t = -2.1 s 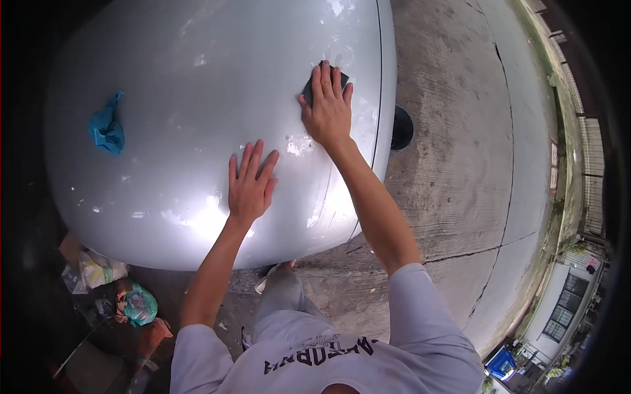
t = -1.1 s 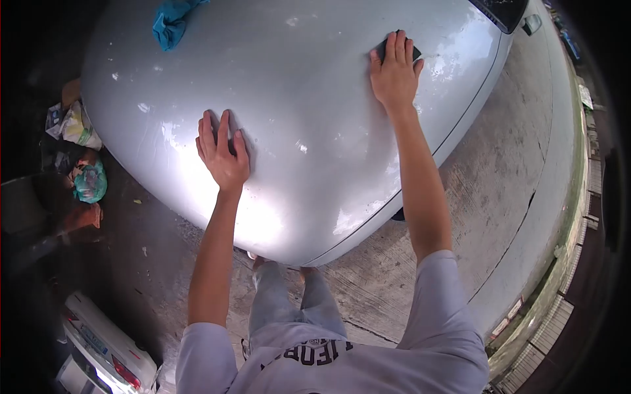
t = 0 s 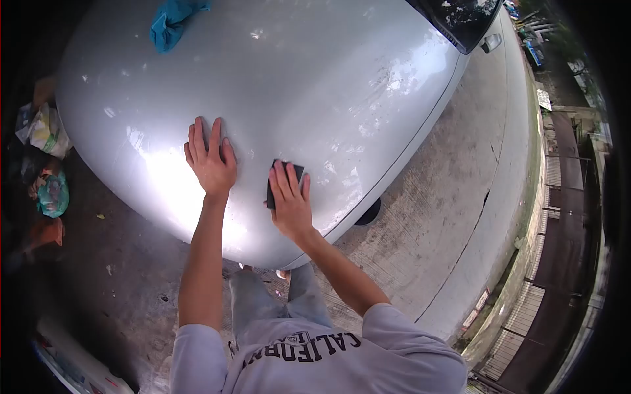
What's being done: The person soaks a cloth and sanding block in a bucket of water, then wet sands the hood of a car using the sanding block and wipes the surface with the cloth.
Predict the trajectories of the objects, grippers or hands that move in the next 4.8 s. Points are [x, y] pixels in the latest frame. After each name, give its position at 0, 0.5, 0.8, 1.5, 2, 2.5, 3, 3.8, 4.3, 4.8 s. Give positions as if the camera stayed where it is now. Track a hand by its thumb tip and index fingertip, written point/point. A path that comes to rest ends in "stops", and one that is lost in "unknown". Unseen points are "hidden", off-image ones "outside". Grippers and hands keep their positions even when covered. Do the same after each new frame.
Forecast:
black sanding block: [285, 185] [281, 197] [425, 88] [356, 162] [413, 55] [410, 23] [393, 24] [411, 88] [442, 78] [446, 76]
left hand: [224, 141]/[219, 121] [218, 145]/[198, 130] [242, 216]/[217, 225] [274, 143]/[243, 146] stops
right hand: [267, 200]/[272, 173] [275, 210]/[268, 187] [407, 85]/[421, 74] [354, 173]/[352, 146] [400, 62]/[407, 43] [383, 29]/[390, 14] [375, 25]/[386, 12] [398, 97]/[405, 76] [431, 79]/[442, 68] [430, 76]/[445, 69]

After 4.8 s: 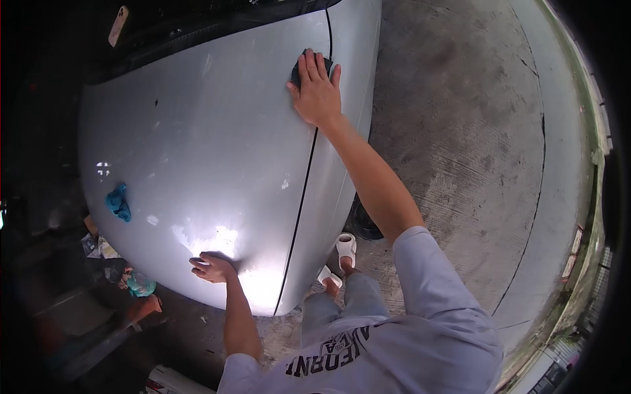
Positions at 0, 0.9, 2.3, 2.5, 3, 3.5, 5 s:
black sanding block: [312, 72] [307, 46] [306, 81] [298, 115] [292, 90] [318, 28] [290, 125]
right hand: [286, 97]/[300, 67] [284, 55]/[304, 32] [292, 100]/[302, 68] [281, 136]/[291, 101] [274, 102]/[284, 69] [298, 38]/[315, 13] [275, 142]/[284, 110]

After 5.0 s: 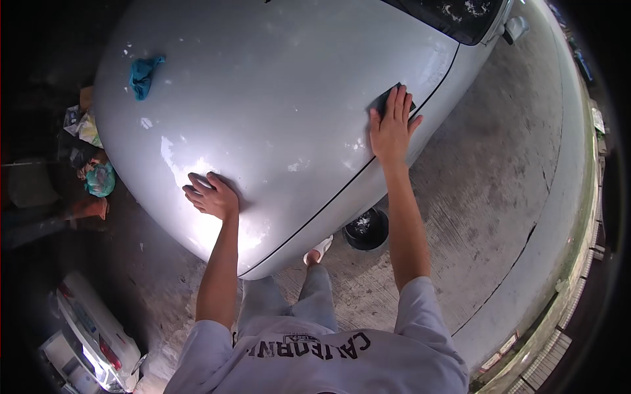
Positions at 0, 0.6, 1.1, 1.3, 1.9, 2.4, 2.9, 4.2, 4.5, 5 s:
black sanding block: [394, 104] [315, 110] [308, 197] [314, 269] [300, 368] [325, 341] [336, 319] [328, 321] [348, 301] [350, 319]
blue cloth: [143, 76] [147, 66] [208, 168] [286, 201] [334, 286] [373, 237] [357, 219] [311, 167] [415, 39] [349, 152]
left hand: [210, 173]/[190, 175] [154, 68]/[132, 58] [213, 178]/[205, 179] [300, 216]/[300, 218] [339, 291]/[343, 280] [379, 243]/[383, 228] [358, 230]/[358, 212] [324, 191]/[332, 181] [430, 55]/[436, 42] [359, 176]/[371, 167]
right hand: [372, 108]/[395, 90] [295, 112]/[323, 94] [290, 197]/[316, 184] [307, 271]/[327, 265] [302, 367]/[303, 363] [330, 342]/[331, 342] [337, 320]/[338, 318] [329, 319]/[335, 314] [352, 300]/[363, 290] [346, 320]/[361, 314]

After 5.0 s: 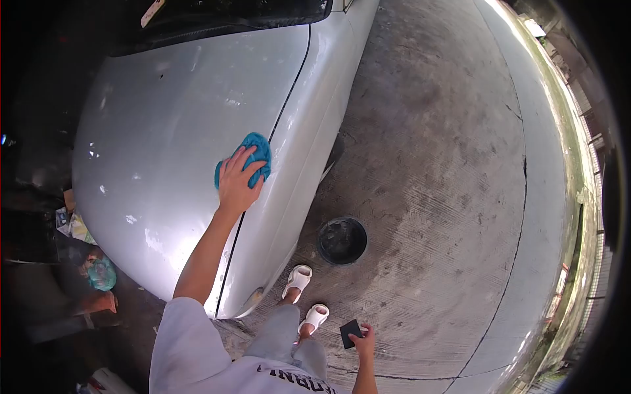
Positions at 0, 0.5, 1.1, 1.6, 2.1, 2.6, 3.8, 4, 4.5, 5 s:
black sanding block: [351, 334] [355, 365] [268, 257] [221, 202] [230, 203] [242, 194] [188, 274] [180, 174] [187, 171] [199, 166]
blue cloth: [246, 162] [195, 249] [171, 203] [108, 212] stops
left hand: [259, 176]/[263, 163] [212, 262]/[201, 251] [172, 206]/[166, 205] [143, 221]/[130, 207] stops
right hand: [347, 336]/[362, 325] [353, 365]/[360, 367] [267, 267]/[269, 245] [209, 209]/[218, 188] [214, 206]/[228, 187] [218, 198]/[235, 181] [179, 282]/[180, 262] [170, 183]/[174, 162] [178, 180]/[181, 158] [184, 171]/[193, 151]

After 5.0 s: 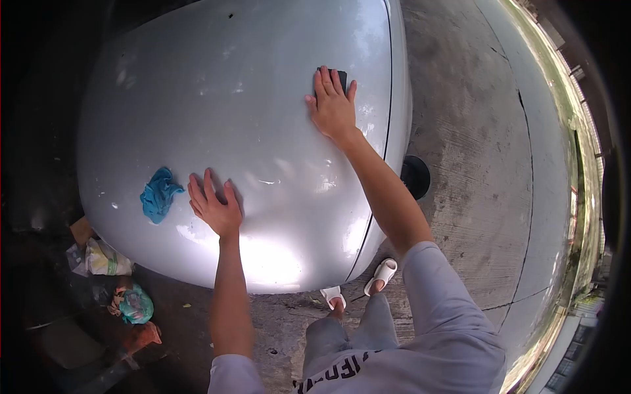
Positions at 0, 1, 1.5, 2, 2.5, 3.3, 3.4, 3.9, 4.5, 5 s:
black sanding block: [331, 87] [362, 209] [352, 202] [317, 135] [256, 194] [303, 122] [313, 115] [321, 126] [307, 214] [296, 147]
left hand: [227, 184]/[208, 171] [390, 131]/[393, 110] [203, 192]/[184, 194] [186, 224]/[174, 236] stops
right hand: [308, 96]/[320, 72] [341, 230]/[362, 201] [331, 225]/[346, 195] [287, 176]/[292, 147] [246, 222]/[240, 194] [285, 140]/[292, 111] [292, 129]/[304, 103] [301, 140]/[312, 113] [292, 232]/[298, 205] [273, 166]/[286, 136]

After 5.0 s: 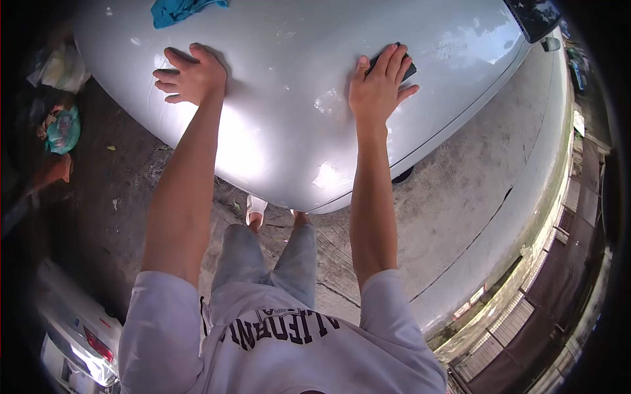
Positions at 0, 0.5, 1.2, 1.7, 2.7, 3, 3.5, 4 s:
black sanding block: [393, 65] [437, 72] [381, 146] [379, 150] [425, 65] [369, 91] [339, 161] [371, 157]
left hand: [195, 45]/[165, 53] [195, 44]/[166, 51] [193, 44]/[165, 50] [188, 44]/[162, 50] [195, 44]/[166, 51] [195, 44]/[166, 50] [194, 44]/[167, 50] [402, 114]/[418, 97]
right hand: [357, 59]/[390, 49] [404, 67]/[430, 59] [348, 143]/[382, 131] [348, 146]/[383, 134] [388, 64]/[417, 54] [336, 102]/[360, 74] [310, 173]/[330, 147] [345, 174]/[367, 144]

